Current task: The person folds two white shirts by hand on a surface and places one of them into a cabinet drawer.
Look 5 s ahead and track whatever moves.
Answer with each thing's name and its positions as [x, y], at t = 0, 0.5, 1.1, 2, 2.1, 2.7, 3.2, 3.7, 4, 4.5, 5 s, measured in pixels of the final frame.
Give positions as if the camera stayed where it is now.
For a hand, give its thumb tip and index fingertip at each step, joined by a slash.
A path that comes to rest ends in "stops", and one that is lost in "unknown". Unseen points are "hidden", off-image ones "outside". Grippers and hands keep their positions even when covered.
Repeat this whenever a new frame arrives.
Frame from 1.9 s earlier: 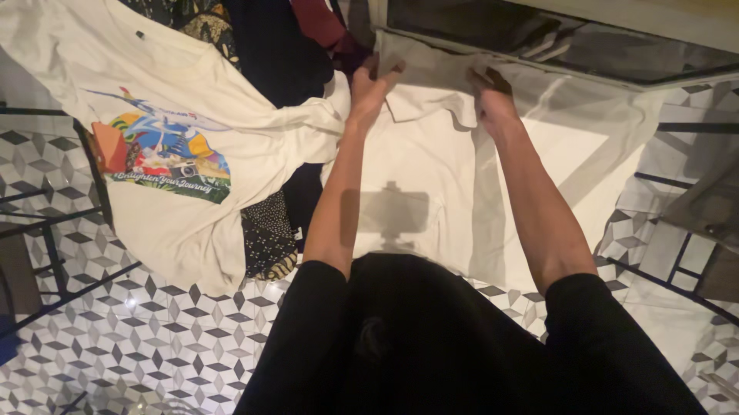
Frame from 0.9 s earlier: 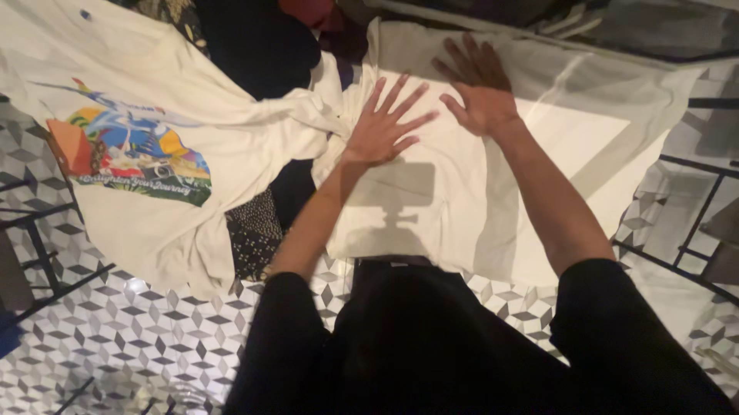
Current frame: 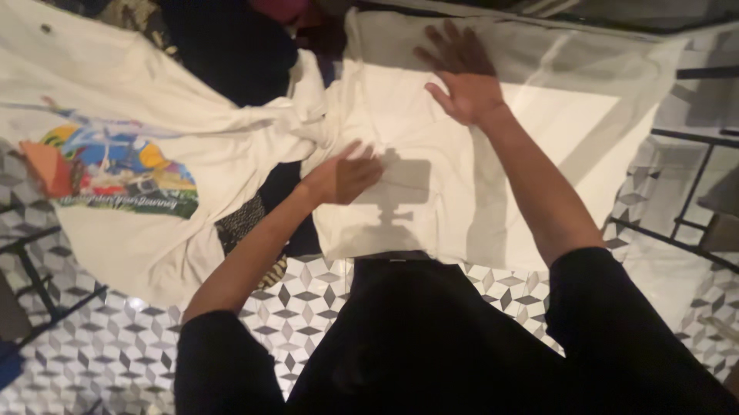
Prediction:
plain white T-shirt: [468, 144] [481, 142] [488, 139] [503, 131] [504, 131] [507, 147] [511, 151] [509, 143] [516, 146] [512, 131] [501, 126]
tinted cabinet door with white handle: [725, 190] [725, 190] [725, 190] [725, 190] [725, 190] outside outside outside stops
left hand: [363, 187]/[381, 170] [417, 69]/[417, 44] [430, 60]/[441, 23] [429, 167]/[429, 136] [429, 168]/[428, 136] [425, 179]/[415, 140] [429, 175]/[414, 135] [426, 171]/[409, 131] [402, 187]/[385, 155] [362, 219]/[330, 210] [352, 208]/[349, 210]
right hand: [426, 88]/[417, 48] [485, 65]/[520, 26] [610, 85]/[661, 55] [562, 205]/[600, 189] [574, 210]/[618, 200] outside outside outside [653, 69]/outside [593, 217]/[638, 237] [602, 230]/[605, 235]

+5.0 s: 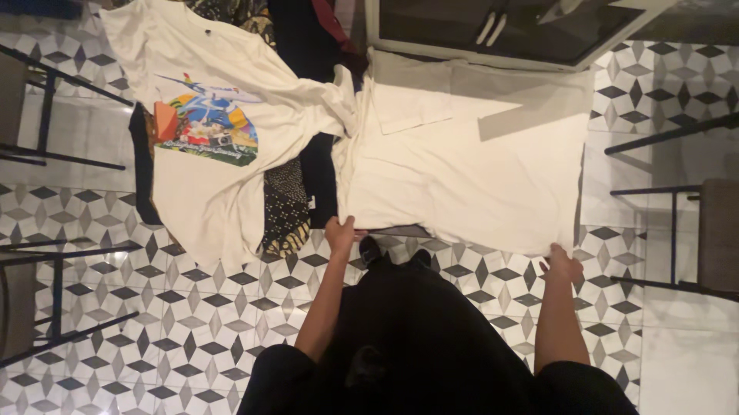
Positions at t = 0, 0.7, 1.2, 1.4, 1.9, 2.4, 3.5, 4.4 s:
plain white T-shirt: [462, 152] [469, 159] [473, 181] [477, 182] [491, 152] [490, 156] [486, 156] [475, 159]
left hand: [352, 216]/[350, 222] [347, 244]/[355, 223] [357, 253]/[364, 245] [360, 240]/[367, 233] [374, 156]/[374, 152] [380, 148]/[380, 140] [399, 167]/[410, 155] [420, 184]/[420, 157]
right hand: [554, 238]/[560, 249] [572, 271]/[578, 250] [602, 264]/[608, 260] [614, 259]/[614, 248] [635, 190]/[640, 187] [607, 189]/[613, 190] [466, 181]/[466, 175] [495, 189]/[522, 167]

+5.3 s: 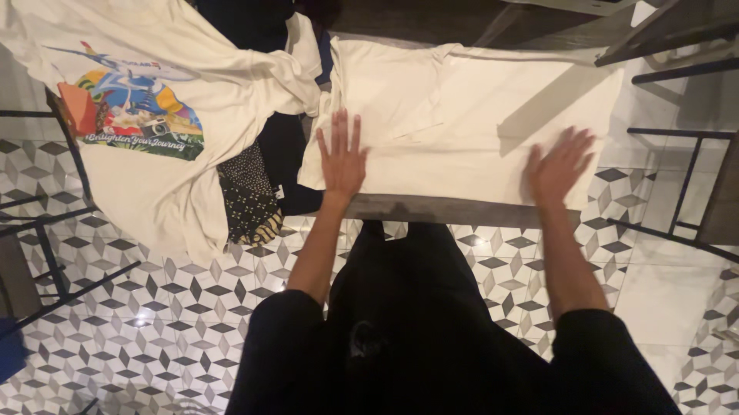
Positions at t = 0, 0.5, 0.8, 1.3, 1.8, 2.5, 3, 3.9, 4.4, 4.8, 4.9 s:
plain white T-shirt: [456, 124] [455, 131] [453, 137] [447, 141] [462, 147] [454, 152] [451, 156] [448, 154] [450, 162] stops
left hand: [368, 147]/[358, 115] [339, 75]/[346, 36] [342, 68]/[346, 54] [338, 78]/[348, 68] [345, 106]/[350, 96] [357, 145]/[351, 125] [413, 153]/[415, 121] [342, 158]/[334, 127] [405, 161]/[400, 133] [424, 165]/[428, 133] [433, 167]/[445, 140]
right hand: [533, 145]/[575, 124] [578, 87]/[574, 50] [567, 83]/[568, 66] [581, 108]/[588, 96] [623, 125]/[621, 121] [563, 148]/[579, 132] [452, 150]/[455, 122] [454, 145]/[457, 117] [466, 178]/[488, 152] [473, 165]/[501, 140] [454, 160]/[476, 132]

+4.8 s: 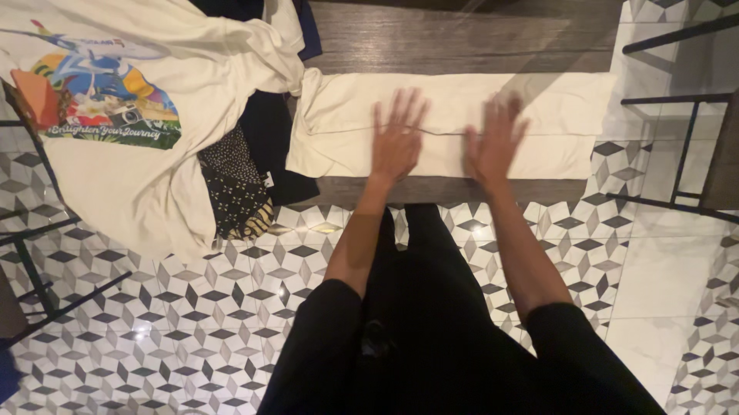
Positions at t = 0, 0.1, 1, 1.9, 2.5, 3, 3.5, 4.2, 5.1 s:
left hand: [420, 133]/[422, 98] [430, 134]/[440, 103] [320, 138]/[296, 111] [501, 130]/[517, 95] [508, 126]/[526, 95] [510, 125]/[527, 93] [510, 125]/[528, 93] [482, 122]/[481, 80] [486, 122]/[481, 80]
right hand: [471, 129]/[498, 100] [451, 124]/[472, 93] [465, 132]/[481, 100] [526, 113]/[559, 84] [568, 136]/[556, 143] [578, 119]/[571, 131] [570, 122]/[594, 110] [591, 104]/[581, 100] [603, 93]/[600, 85]

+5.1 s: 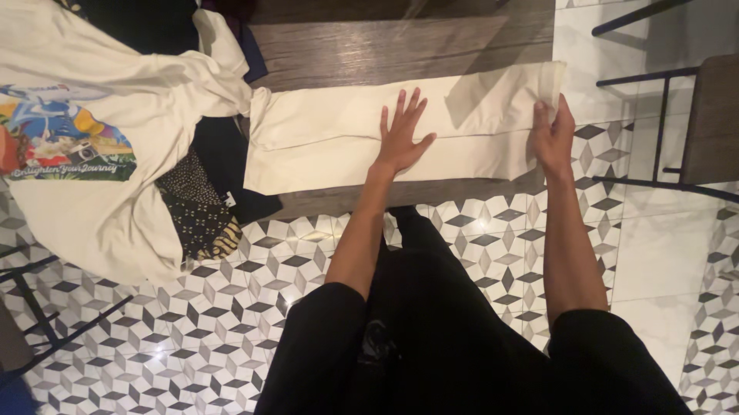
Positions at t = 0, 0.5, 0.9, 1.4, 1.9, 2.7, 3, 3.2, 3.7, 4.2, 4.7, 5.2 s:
plain white T-shirt: [398, 133] [389, 131] [370, 135] [352, 139] [350, 133] [342, 136] [340, 134] [339, 132] [343, 134] [348, 132] [351, 132] [355, 137]
left hand: [434, 137]/[424, 96] [392, 130]/[383, 96] [393, 133]/[384, 97] [385, 132]/[384, 101] [352, 128]/[345, 102] [299, 139]/[277, 113] [305, 157]/[291, 129] [270, 185]/[237, 173] [305, 166]/[276, 177] [294, 148]/[296, 145] [292, 144]/[300, 131] [294, 150]/[305, 134]
right hand: [539, 103]/[537, 94] [515, 104]/[516, 94] [468, 113]/[467, 91] [404, 119]/[395, 98] [408, 126]/[410, 105] [373, 141]/[386, 105] [358, 135]/[366, 99] [355, 136]/[363, 99] [360, 139]/[369, 104] [367, 138]/[377, 102] stops

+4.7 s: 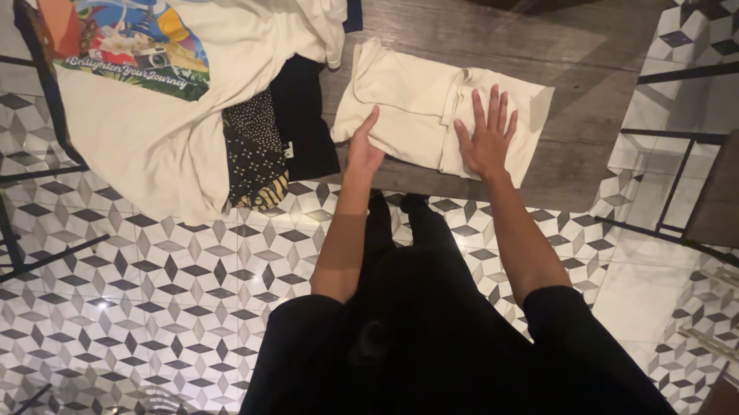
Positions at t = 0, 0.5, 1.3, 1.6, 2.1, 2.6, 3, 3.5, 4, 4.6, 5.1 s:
plain white T-shirt: [439, 113] [445, 118] [487, 119] [492, 124] [495, 126] [483, 128] [478, 126] stops
left hand: [376, 111]/[382, 102] [384, 116]/[392, 104] [482, 159]/[486, 134] [517, 186]/[524, 136] [481, 106]/[493, 63] [445, 141]/[421, 124] [462, 144]/[482, 114] [431, 74]/[437, 33] [462, 126]/[474, 88] stops
right hand: [456, 123]/[476, 91] [457, 125]/[477, 93] [458, 133]/[479, 106] [497, 132]/[522, 113] [539, 161]/[558, 153] [476, 156]/[500, 132] [470, 141]/[488, 112] [469, 142]/[487, 111] [473, 138]/[489, 112] [491, 104]/[524, 73] [489, 118]/[515, 89]

